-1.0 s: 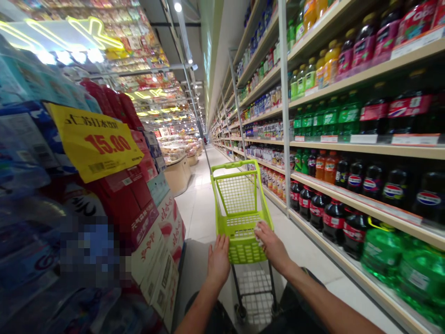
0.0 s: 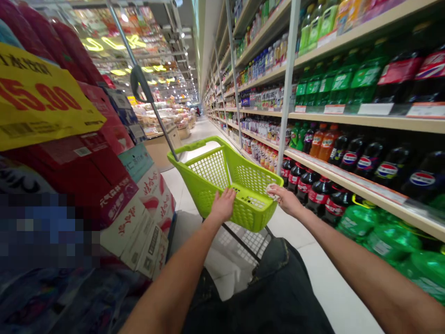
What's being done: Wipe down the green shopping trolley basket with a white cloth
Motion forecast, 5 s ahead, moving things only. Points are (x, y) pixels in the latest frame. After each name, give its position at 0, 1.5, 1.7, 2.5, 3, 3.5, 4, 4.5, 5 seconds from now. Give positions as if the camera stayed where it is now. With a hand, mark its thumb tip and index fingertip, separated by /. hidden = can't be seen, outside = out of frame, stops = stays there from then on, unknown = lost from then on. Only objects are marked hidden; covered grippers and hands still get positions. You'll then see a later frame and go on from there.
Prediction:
green shopping trolley: (229, 184) (208, 178) (205, 178) (204, 178) (209, 179) (211, 179) (213, 180) (216, 180) (212, 177)
white cloth: (272, 192) (204, 186) (199, 185) (214, 185) (254, 182) (265, 182) (270, 182) (263, 181) (246, 182)
left hand: (228, 206)/(236, 193) (171, 191)/(174, 177) (158, 189)/(157, 175) (173, 192)/(169, 175) (201, 194)/(201, 180) (206, 195)/(205, 181) (208, 194)/(207, 181) (214, 197)/(213, 183) (192, 194)/(192, 180)
right hand: (282, 201)/(267, 194) (212, 191)/(199, 181) (206, 189)/(195, 179) (218, 191)/(207, 181) (255, 189)/(246, 181) (264, 189)/(257, 179) (269, 190)/(262, 178) (263, 188)/(256, 177) (246, 188)/(239, 178)

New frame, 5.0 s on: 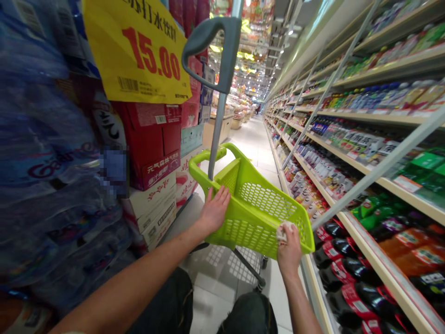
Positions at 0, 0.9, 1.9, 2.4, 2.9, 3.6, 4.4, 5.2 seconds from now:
white cloth: (284, 233) (208, 222) (253, 228) (270, 233) (280, 234) (296, 257) (256, 243) (240, 230)
left hand: (223, 210)/(230, 194) (192, 199)/(203, 183) (239, 222)/(246, 208) (249, 231)/(257, 218) (258, 239)/(269, 227) (261, 239)/(272, 226) unknown
right hand: (279, 239)/(277, 221) (211, 225)/(200, 218) (258, 246)/(249, 227) (270, 256)/(264, 234) (282, 256)/(274, 237) (299, 278)/(294, 254) (259, 251)/(252, 235) (239, 235)/(233, 225)

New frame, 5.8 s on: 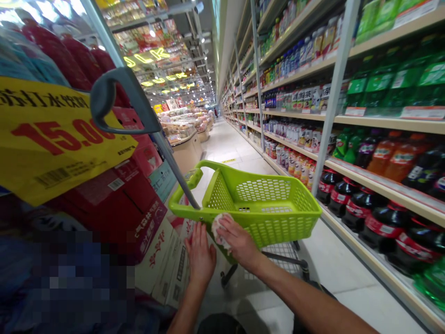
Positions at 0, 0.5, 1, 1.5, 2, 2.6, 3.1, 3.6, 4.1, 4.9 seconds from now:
white cloth: (220, 228) (199, 224) (216, 212) (247, 213) (274, 214) (272, 216) (264, 217) (263, 217) (239, 215) (250, 214)
left hand: (208, 244)/(205, 225) (197, 241)/(190, 223) (207, 227)/(205, 209) (235, 229)/(238, 211) (241, 232)/(243, 212) (244, 235)/(245, 213) (247, 236)/(247, 214) (250, 238)/(252, 216) (231, 236)/(232, 218) (207, 232)/(206, 212)
right hand: (225, 241)/(218, 232) (206, 236)/(197, 230) (220, 219)/(211, 211) (254, 223)/(242, 213) (286, 226)/(271, 214) (286, 230)/(270, 216) (278, 233)/(263, 217) (276, 232)/(261, 216) (248, 229)/(236, 217) (253, 224)/(241, 212)

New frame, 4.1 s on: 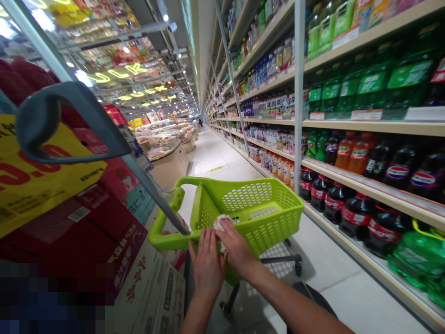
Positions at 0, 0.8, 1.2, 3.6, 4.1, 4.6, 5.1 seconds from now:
green shopping trolley: (231, 217) (233, 219) (240, 215) (233, 226) (233, 226) (233, 226) (235, 213)
white cloth: (221, 227) (232, 224) (170, 174) (181, 214) (169, 189) (174, 182) (183, 198)
left hand: (214, 252)/(214, 232) (187, 251)/(185, 230) (178, 253)/(180, 228) unknown
right hand: (231, 241)/(218, 230) (236, 235)/(223, 224) (173, 195)/(159, 178) (188, 222)/(176, 223) (175, 204)/(163, 202) (180, 209)/(169, 205) (187, 215)/(176, 211)

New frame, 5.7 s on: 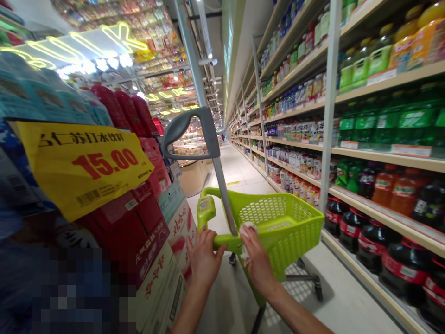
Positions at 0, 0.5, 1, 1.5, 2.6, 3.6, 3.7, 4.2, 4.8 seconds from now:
green shopping trolley: (261, 230) (256, 226) (254, 225) (255, 225) (251, 223) (255, 219) (256, 219) (258, 220) (263, 221)
white cloth: (246, 238) (269, 245) (273, 243) (277, 256) (251, 231) (270, 226) (254, 223) (243, 223) (211, 224)
left hand: (220, 243)/(217, 236) (243, 260)/(237, 236) (270, 267)/(261, 238) (271, 255)/(273, 234) (244, 241)/(254, 234) (265, 237)/(271, 225) (247, 234)/(252, 221) (238, 234)/(243, 222) (212, 221)/(214, 215)
right hand: (255, 256)/(241, 233) (271, 253)/(262, 233) (281, 251)/(268, 224) (284, 242)/(279, 218) (277, 251)/(272, 238) (284, 232)/(272, 225) (288, 233)/(275, 224) (290, 237)/(280, 227) (294, 238)/(285, 229)

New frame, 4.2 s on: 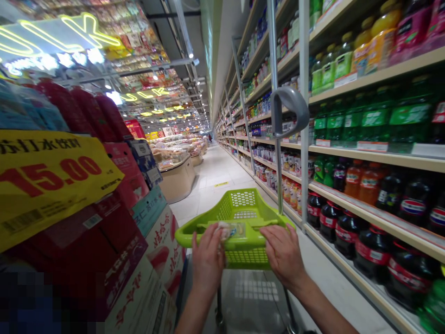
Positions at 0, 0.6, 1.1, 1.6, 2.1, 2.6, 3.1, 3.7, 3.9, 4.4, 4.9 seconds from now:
green shopping trolley: (239, 225) (245, 226) (245, 226) (244, 227) (241, 227) (241, 226) (240, 226) (239, 226) (237, 225) (242, 225) (250, 226)
white cloth: (223, 231) (190, 235) (223, 233) (243, 230) (246, 229) (266, 226) (271, 228) (224, 227) (239, 224) (238, 227) (234, 231)
left hand: (218, 243)/(223, 230) (190, 232)/(193, 224) (219, 238)/(224, 225) (236, 236)/(243, 224) (242, 234)/(249, 222) (262, 236)/(270, 226) (269, 235)/(275, 228) (221, 235)/(229, 221) (233, 236)/(244, 223) (230, 238)/(240, 227) (226, 239)/(234, 228)
right hand: (269, 241)/(260, 232) (273, 242)/(264, 233) (285, 240)/(275, 232) (276, 241)/(265, 234) (280, 241)/(271, 228) (293, 231)/(284, 220) (296, 233)/(285, 221) (284, 234)/(277, 227) (263, 237)/(257, 230) (267, 238)/(262, 233) (290, 229)/(286, 229)

